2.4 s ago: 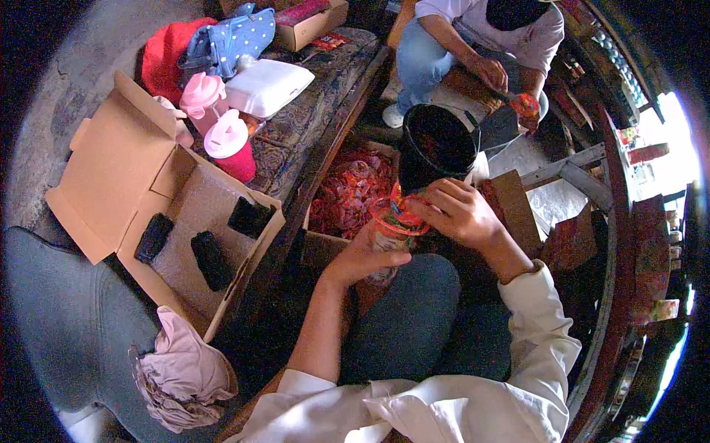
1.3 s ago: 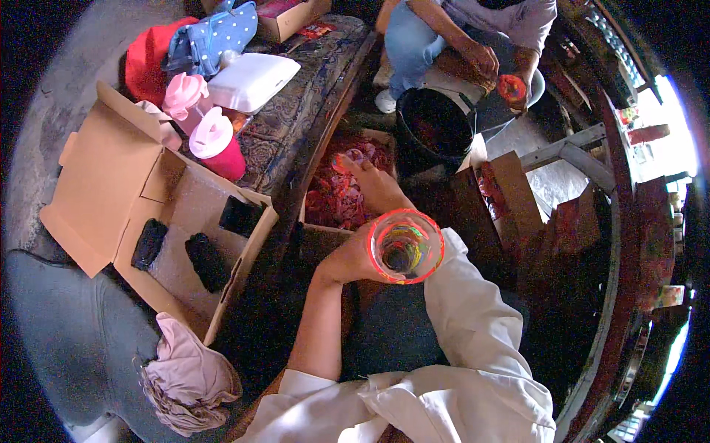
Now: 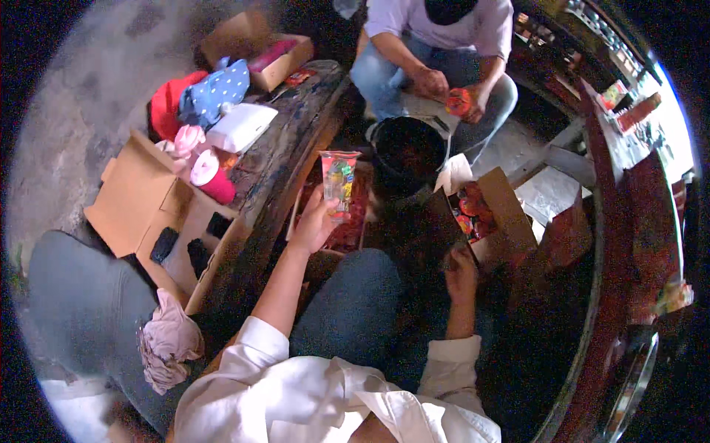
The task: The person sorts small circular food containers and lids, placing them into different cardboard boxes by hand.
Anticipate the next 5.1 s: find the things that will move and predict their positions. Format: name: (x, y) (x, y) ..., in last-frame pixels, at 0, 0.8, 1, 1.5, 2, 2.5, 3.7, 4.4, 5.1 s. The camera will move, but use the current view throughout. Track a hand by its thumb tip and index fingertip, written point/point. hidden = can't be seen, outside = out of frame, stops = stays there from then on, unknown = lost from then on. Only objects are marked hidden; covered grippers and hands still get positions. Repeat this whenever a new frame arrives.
clear plastic cup with colorful print: (338, 185) (401, 164) (378, 146) (569, 99) hidden (671, 265) (679, 287) hidden hidden
small knife blade: hidden (449, 260) (438, 247) (452, 258) hidden hidden hidden (488, 302) (489, 297)
cardboard box of red-lidded cups: (483, 213) (483, 213) (483, 213) (483, 213) (483, 213) (483, 213) (483, 213) (461, 220) (450, 225)
left hand: (335, 199)/(338, 181) (393, 168)/(388, 160) (368, 153)/(358, 146) (557, 108)/(546, 73) unknown
right hand: (455, 253)/(458, 242) (454, 256)/(461, 249) (440, 246)/(448, 237) (453, 255)/(461, 250) (469, 288)/(479, 278) (455, 283)/(468, 277) (492, 293)/(494, 295) (494, 303)/(496, 299) (496, 299)/(498, 292)

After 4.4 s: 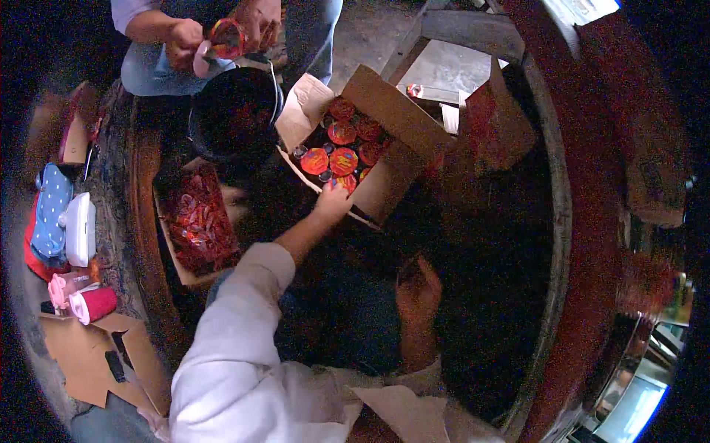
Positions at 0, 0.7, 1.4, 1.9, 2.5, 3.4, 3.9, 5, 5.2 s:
left hand: (346, 205)/(348, 202) (333, 194)/(306, 188) (333, 176)/(313, 187) (383, 199)/(360, 178) (412, 243)/(418, 226) (409, 234)/(413, 219) (422, 211)/(426, 197) (410, 230)/(415, 217) (383, 211)/(385, 197)
right hand: (422, 263)/(422, 256) (420, 262)/(419, 252) (421, 268)/(419, 254) (413, 264)/(413, 253) (411, 268)/(409, 255) (418, 277)/(419, 260) (428, 277)/(428, 262) stops

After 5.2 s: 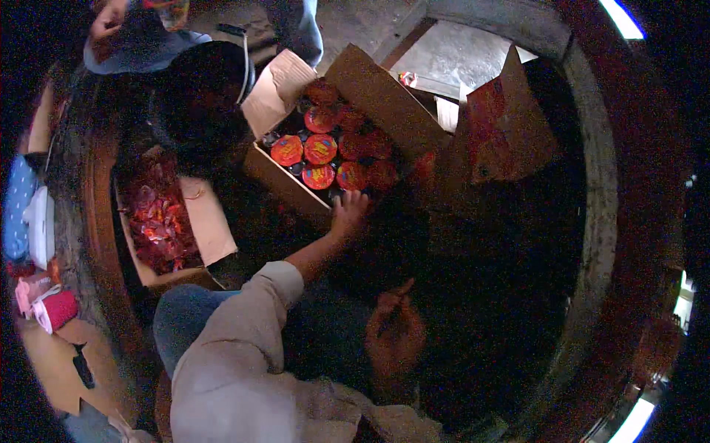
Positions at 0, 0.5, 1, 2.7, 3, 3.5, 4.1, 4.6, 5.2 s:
plastic cup with red Asam Jawa lid: (351, 204) (344, 198) (357, 202) (89, 350) (91, 349) (90, 339) (90, 328) (93, 315) (89, 331)
left hand: (362, 211)/(365, 196) (352, 198)/(353, 186) (370, 209)/(371, 196) (106, 350)/(64, 333) (108, 346)/(67, 330) unknown
right hand: (410, 300)/(413, 283) (397, 295)/(396, 285) (403, 291)/(404, 283) (629, 352)/(644, 332) (625, 356)/(640, 337) (626, 357)/(641, 339) (630, 352)/(642, 336) (635, 348)/(646, 334) (637, 340)/(647, 327)

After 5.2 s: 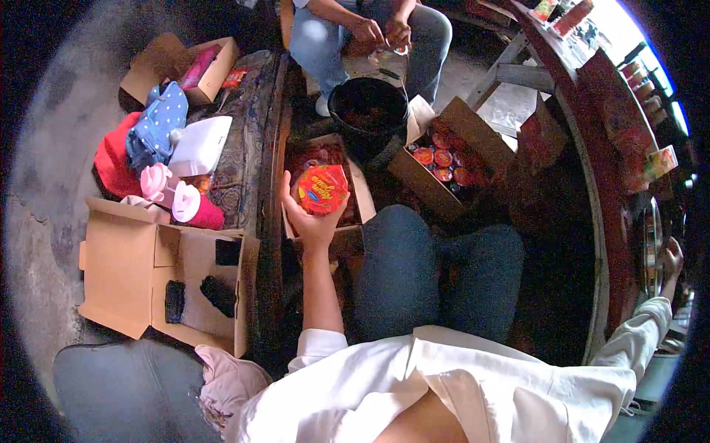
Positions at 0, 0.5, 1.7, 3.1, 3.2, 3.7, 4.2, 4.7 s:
small knife blade: hidden hidden (318, 164) (310, 184) (312, 183) (319, 187) stops
plastic cup with red Asam Jawa lid: (321, 189) (304, 191) (294, 195) (287, 206) (292, 209) stops
left hand: (346, 193)/(286, 172) (330, 192)/(282, 178) (318, 194)/(279, 186) (313, 208)/(263, 197) (319, 208)/(270, 195) stops
right hand: (657, 244)/(660, 234) (659, 234)/(662, 226) (325, 179)/(325, 169) (317, 195)/(311, 186) (321, 193)/(315, 183) (327, 198)/(322, 186) (323, 198)/(316, 187) (320, 202)/(313, 187)

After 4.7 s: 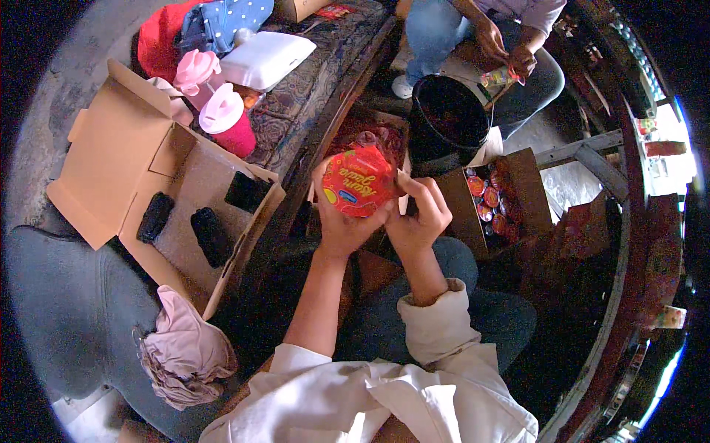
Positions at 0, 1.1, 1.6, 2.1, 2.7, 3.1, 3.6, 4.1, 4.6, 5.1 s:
small knife blade: (397, 181) (395, 177) (401, 174) (401, 164) (400, 168) (396, 168) (398, 171) (398, 165) (396, 172) (402, 171)
left hand: (393, 201)/(336, 156) (388, 199)/(340, 156) (394, 210)/(356, 160) (392, 214)/(357, 160) (393, 196)/(354, 151) (387, 190)/(349, 152) (389, 193)/(351, 153) (390, 193)/(356, 156) (386, 190)/(353, 155) (393, 199)/(364, 158)
right hand: (392, 192)/(398, 173) (398, 187)/(398, 171) (404, 185)/(401, 168) (409, 184)/(407, 168) (401, 183)/(406, 171) (399, 185)/(401, 171) (399, 187)/(399, 170) (399, 184)/(403, 169) (398, 189)/(398, 173) (402, 184)/(403, 168)

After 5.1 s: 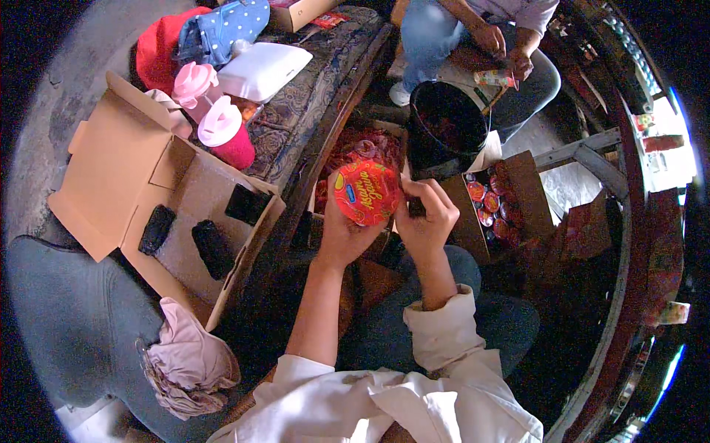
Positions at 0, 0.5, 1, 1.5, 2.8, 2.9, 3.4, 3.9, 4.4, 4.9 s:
plastic cup with red Asam Jawa lid: (366, 193) (364, 197) (366, 196) (364, 191) (359, 185) (362, 186) (353, 185) (359, 186) stops
left hand: (393, 209)/(363, 169) (391, 211)/(362, 170) (395, 214)/(366, 171) (389, 209)/(353, 168) (384, 204)/(350, 166) (382, 207)/(351, 166) (373, 203)/(346, 164) (381, 206)/(352, 166) stops

